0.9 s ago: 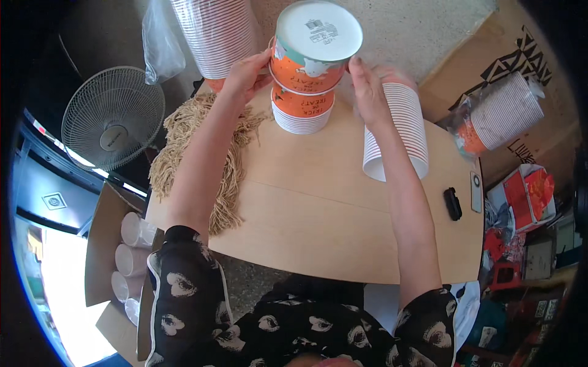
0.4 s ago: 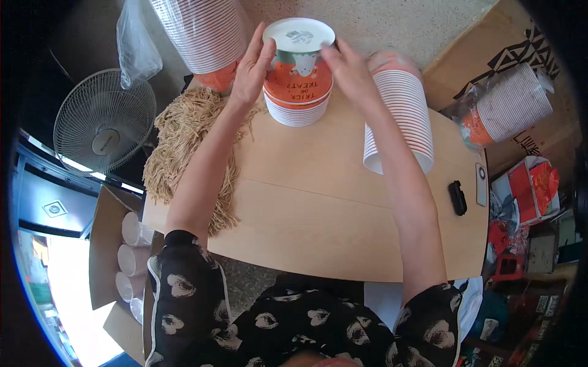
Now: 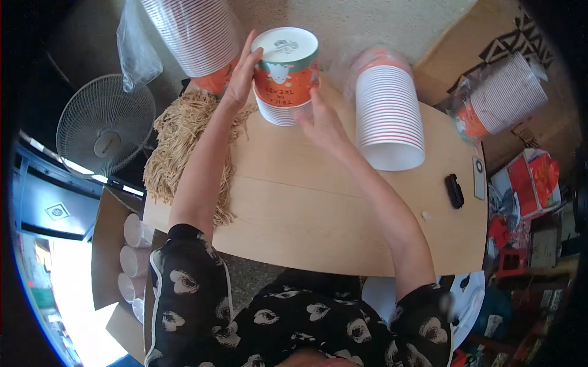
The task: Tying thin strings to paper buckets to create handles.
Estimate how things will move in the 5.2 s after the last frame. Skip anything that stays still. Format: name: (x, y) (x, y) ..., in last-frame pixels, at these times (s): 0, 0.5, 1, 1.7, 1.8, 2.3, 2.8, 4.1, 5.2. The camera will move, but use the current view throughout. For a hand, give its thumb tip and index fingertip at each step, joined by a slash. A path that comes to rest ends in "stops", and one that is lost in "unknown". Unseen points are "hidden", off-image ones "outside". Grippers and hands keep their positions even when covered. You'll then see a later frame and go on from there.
orange paper bucket with white inside: (391, 155) (391, 155) (386, 152) (326, 270) (331, 279) (329, 214) (327, 201) stops
thin tan string: hidden hidden hidden hidden hidden hidden hidden (339, 297) (354, 294)
left hand: (255, 51)/(248, 39) (359, 148)/(354, 139) (355, 145)/(350, 144) (290, 211)/(292, 205) (294, 210)/(300, 205) (288, 144)/(289, 144) (228, 183)/(221, 183) (306, 309)/(304, 308) (342, 269)/(343, 261)
right hand: (294, 108)/(309, 84) (415, 157)/(424, 152) (414, 155)/(417, 157) (376, 206)/(374, 196) (384, 210)/(377, 199) (382, 183)/(367, 181) (308, 262)/(309, 253) (407, 249)/(402, 239) (360, 270)/(357, 266)

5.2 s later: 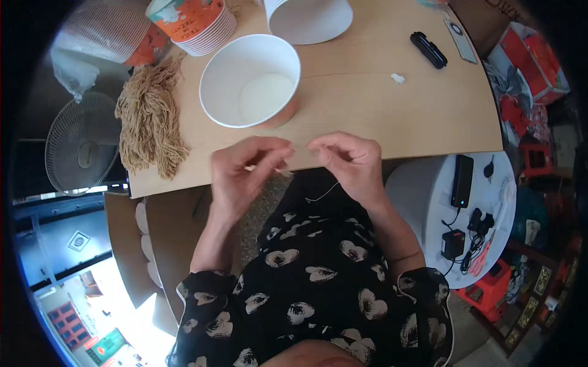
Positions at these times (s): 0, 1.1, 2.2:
thin tan string: (317, 183) (295, 105) (311, 81)
left hand: (283, 149)/(281, 139) (278, 99)/(284, 89) (294, 103)/(306, 62)
right hand: (317, 150)/(313, 146) (297, 110)/(296, 106) (323, 77)/(323, 71)

